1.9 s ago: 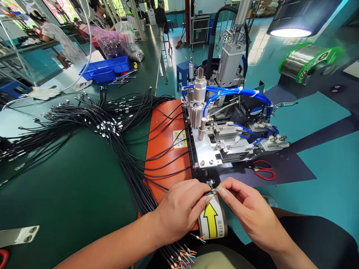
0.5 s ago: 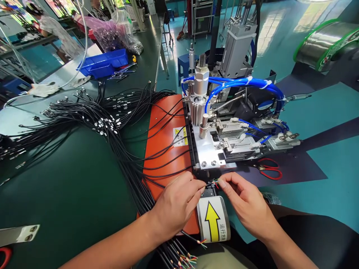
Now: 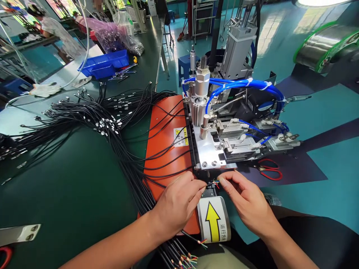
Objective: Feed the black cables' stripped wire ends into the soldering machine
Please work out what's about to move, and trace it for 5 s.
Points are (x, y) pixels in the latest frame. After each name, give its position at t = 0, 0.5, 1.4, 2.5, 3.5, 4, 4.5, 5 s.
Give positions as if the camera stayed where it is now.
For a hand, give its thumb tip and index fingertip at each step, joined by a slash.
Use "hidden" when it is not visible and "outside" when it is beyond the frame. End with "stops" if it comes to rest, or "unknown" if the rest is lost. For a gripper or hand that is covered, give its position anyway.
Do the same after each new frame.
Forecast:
right hand: (222, 179)/(219, 184) (222, 181)/(221, 188) (222, 181)/(220, 186) (221, 187)/(220, 192) (220, 182)/(216, 182) (222, 183)/(220, 188) (222, 179)/(218, 185) (218, 178)/(220, 189)

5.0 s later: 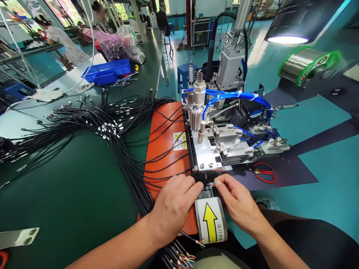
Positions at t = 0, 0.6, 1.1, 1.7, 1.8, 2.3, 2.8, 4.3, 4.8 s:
black cable with stripped wire ends: hidden hidden hidden (152, 192) (151, 183) (155, 174) (157, 175) stops
left hand: (196, 192)/(201, 189) (193, 191)/(198, 191) (192, 195)/(197, 191) (203, 204)/(208, 201) (205, 205)/(210, 200) (209, 193)/(211, 192) (211, 195)/(209, 198) (208, 191)/(211, 189) (208, 191)/(209, 193)
right hand: (215, 180)/(217, 191) (218, 179)/(219, 191) (205, 234)/(202, 241) (211, 223)/(212, 232) (219, 210)/(218, 213) (229, 199)/(228, 186) (228, 200)/(226, 186) (229, 197)/(223, 185) (226, 197)/(221, 187)

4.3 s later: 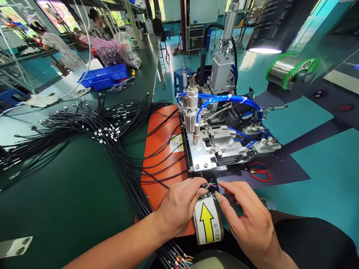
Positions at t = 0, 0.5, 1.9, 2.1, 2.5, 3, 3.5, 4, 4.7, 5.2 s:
left hand: (204, 192)/(207, 189) (204, 191)/(205, 193) (207, 194)/(206, 196) (207, 195)/(206, 196) (205, 194)/(205, 197) (204, 193)/(205, 196) (206, 194)/(204, 198) (206, 195)/(205, 198) (206, 197)/(204, 201) (206, 195)/(208, 195)
right hand: (224, 196)/(218, 185) (222, 196)/(216, 187) (222, 191)/(220, 194) (220, 194)/(218, 195) (219, 195)/(215, 198) (216, 194)/(214, 196) (213, 185)/(215, 198) (214, 184)/(215, 198) (213, 185)/(214, 197) (213, 186)/(212, 195)

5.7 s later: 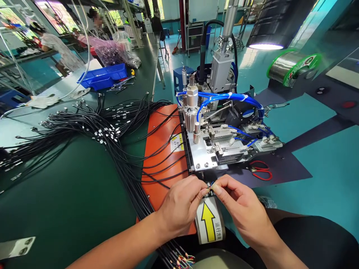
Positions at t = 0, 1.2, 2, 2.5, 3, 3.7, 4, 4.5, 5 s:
left hand: (205, 191)/(207, 195) (197, 190)/(206, 187) (196, 190)/(205, 188) stops
right hand: (215, 186)/(214, 195) (215, 180)/(214, 187) (216, 181)/(214, 188) (216, 182)/(214, 188) (216, 182)/(214, 188) (216, 182)/(214, 187) (216, 182)/(214, 188) (216, 182)/(212, 184) (216, 181)/(213, 184)

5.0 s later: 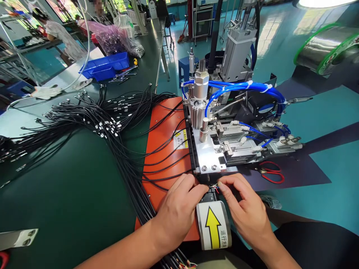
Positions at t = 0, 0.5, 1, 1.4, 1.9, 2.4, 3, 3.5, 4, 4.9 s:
right hand: (223, 185)/(219, 187) (223, 185)/(220, 189) (222, 185)/(219, 190) (223, 184)/(220, 188) (223, 185)/(221, 191) (224, 187)/(221, 191) (225, 192)/(221, 192) (222, 193)/(220, 195) (223, 191)/(221, 194) (225, 190)/(221, 193)

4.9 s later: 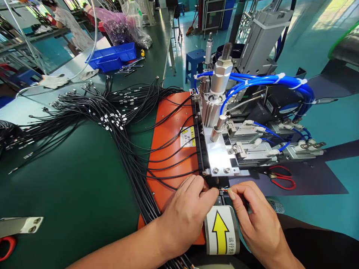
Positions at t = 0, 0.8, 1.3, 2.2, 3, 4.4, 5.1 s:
left hand: (209, 200)/(218, 196) (209, 199)/(218, 197) (210, 199)/(218, 195) (208, 199)/(217, 197) (207, 198)/(218, 194) (210, 199)/(218, 195) (206, 192)/(207, 195)
right hand: (234, 194)/(230, 197) (233, 193)/(229, 192) (235, 195)/(231, 192) (235, 197)/(229, 192) (234, 196)/(227, 193) (228, 188)/(225, 194) (228, 185)/(226, 196)

